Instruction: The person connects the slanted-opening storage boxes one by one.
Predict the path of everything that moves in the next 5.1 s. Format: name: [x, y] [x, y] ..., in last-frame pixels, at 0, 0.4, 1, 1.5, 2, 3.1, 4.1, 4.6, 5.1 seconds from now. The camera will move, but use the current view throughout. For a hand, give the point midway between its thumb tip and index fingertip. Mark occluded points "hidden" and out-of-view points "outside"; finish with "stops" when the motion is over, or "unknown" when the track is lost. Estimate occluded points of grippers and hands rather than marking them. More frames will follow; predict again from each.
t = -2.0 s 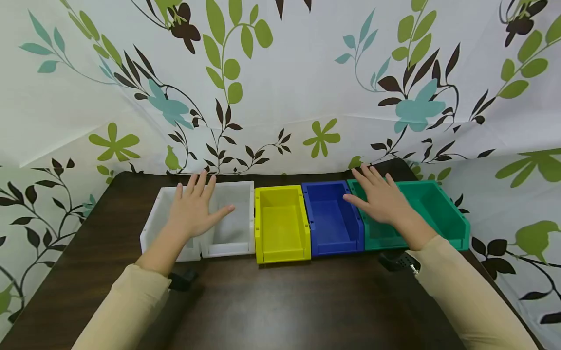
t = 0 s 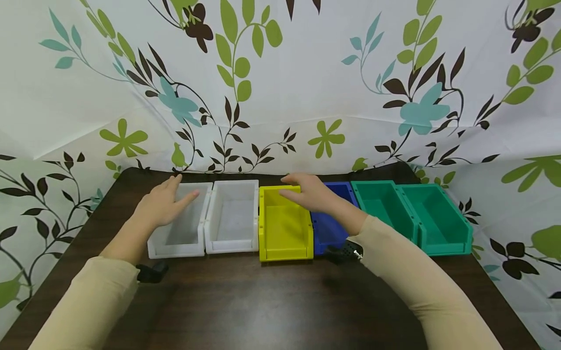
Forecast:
white storage box: [181, 222] [181, 222] [181, 222] [181, 222] [181, 220] [170, 219] stops
white storage box: [232, 218] [232, 218] [232, 218] [232, 218] [232, 218] [223, 216] [225, 206] stops
left hand: [182, 183] [169, 188] [161, 196] [155, 199] [155, 199] [146, 203] [144, 205] [147, 203] [148, 202]
right hand: [277, 187] [268, 190] [258, 196] [253, 195] [246, 194] [241, 208] [245, 194] stops

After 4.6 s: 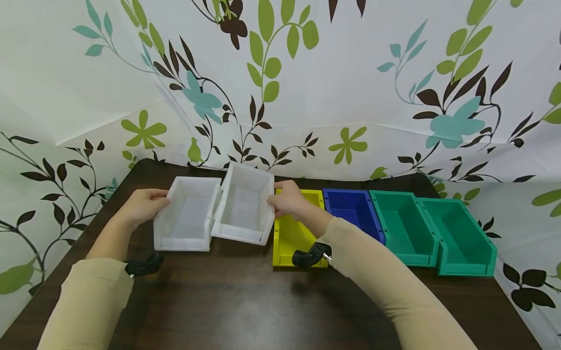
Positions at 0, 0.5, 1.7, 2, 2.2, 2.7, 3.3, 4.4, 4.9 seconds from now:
right hand: [265, 194] [264, 192] [227, 182] [215, 182] [212, 183] [209, 188] unknown

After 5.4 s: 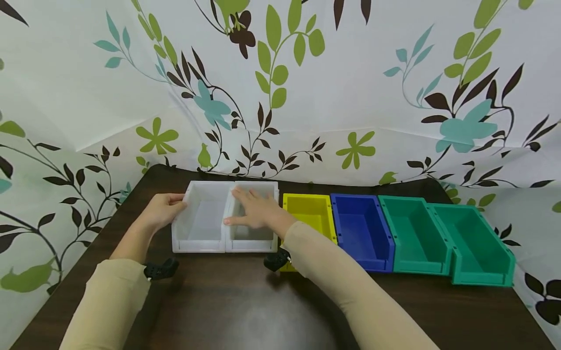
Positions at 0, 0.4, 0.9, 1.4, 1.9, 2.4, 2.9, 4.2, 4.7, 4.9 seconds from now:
white storage box: [202, 217] [203, 217] [203, 217] [203, 217] [202, 218] [202, 218] [197, 220] [188, 223] stops
white storage box: [253, 217] [253, 217] [254, 218] [254, 218] [256, 219] [255, 219] [251, 224] [242, 225] stops
yellow storage box: [309, 232] [309, 232] [309, 232] [309, 232] [309, 232] [309, 232] [309, 232] [297, 224] [299, 218] [298, 216]
left hand: [181, 202] [178, 198] [195, 193] [222, 196] [226, 200] [226, 202] [220, 206] [212, 207] stops
right hand: [223, 206] [223, 206] [234, 209] [259, 212] [290, 213] [315, 215] [324, 207] [316, 205] [318, 201] [316, 200]

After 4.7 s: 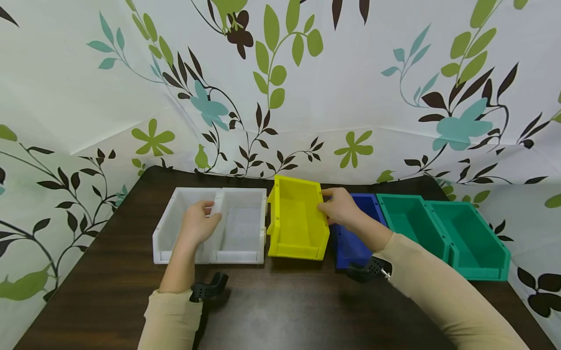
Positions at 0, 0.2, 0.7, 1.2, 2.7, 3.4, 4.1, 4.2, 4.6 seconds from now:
right hand: [317, 200] [315, 199] [313, 200] [292, 190] [262, 202] [262, 205] stops

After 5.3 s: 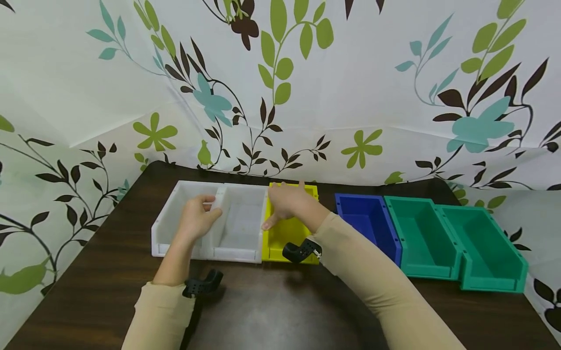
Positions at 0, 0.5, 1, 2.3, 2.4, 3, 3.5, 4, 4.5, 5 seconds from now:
blue storage box: [368, 233] [368, 233] [368, 233] [368, 233] [368, 233] [368, 233] [363, 237] [351, 239] [347, 220] [341, 220]
left hand: [211, 204] [210, 205] [210, 206] [249, 205] [256, 207] [264, 212] [263, 211] [254, 209] stops
right hand: [262, 209] [262, 216] [260, 220] [304, 206] [312, 207] [364, 215] [369, 212] [371, 224] [372, 209] [365, 206]

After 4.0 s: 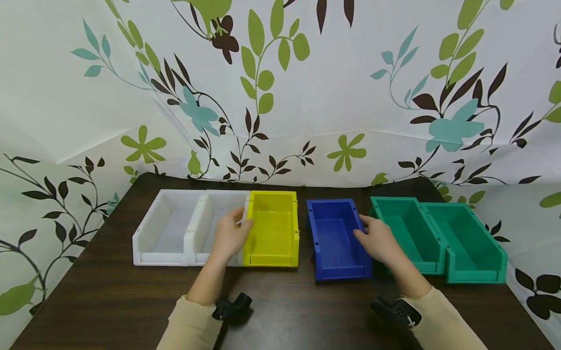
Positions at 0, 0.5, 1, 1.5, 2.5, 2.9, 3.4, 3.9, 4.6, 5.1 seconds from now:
blue storage box: [339, 239] [334, 221] [329, 221] [327, 219] hidden hidden hidden hidden [325, 228] [325, 229]
left hand: [244, 215] [244, 215] [244, 214] [243, 214] [244, 214] [244, 214] [245, 214] [244, 213] [265, 214] [299, 216]
right hand: [357, 224] [357, 209] [351, 207] [339, 199] unknown

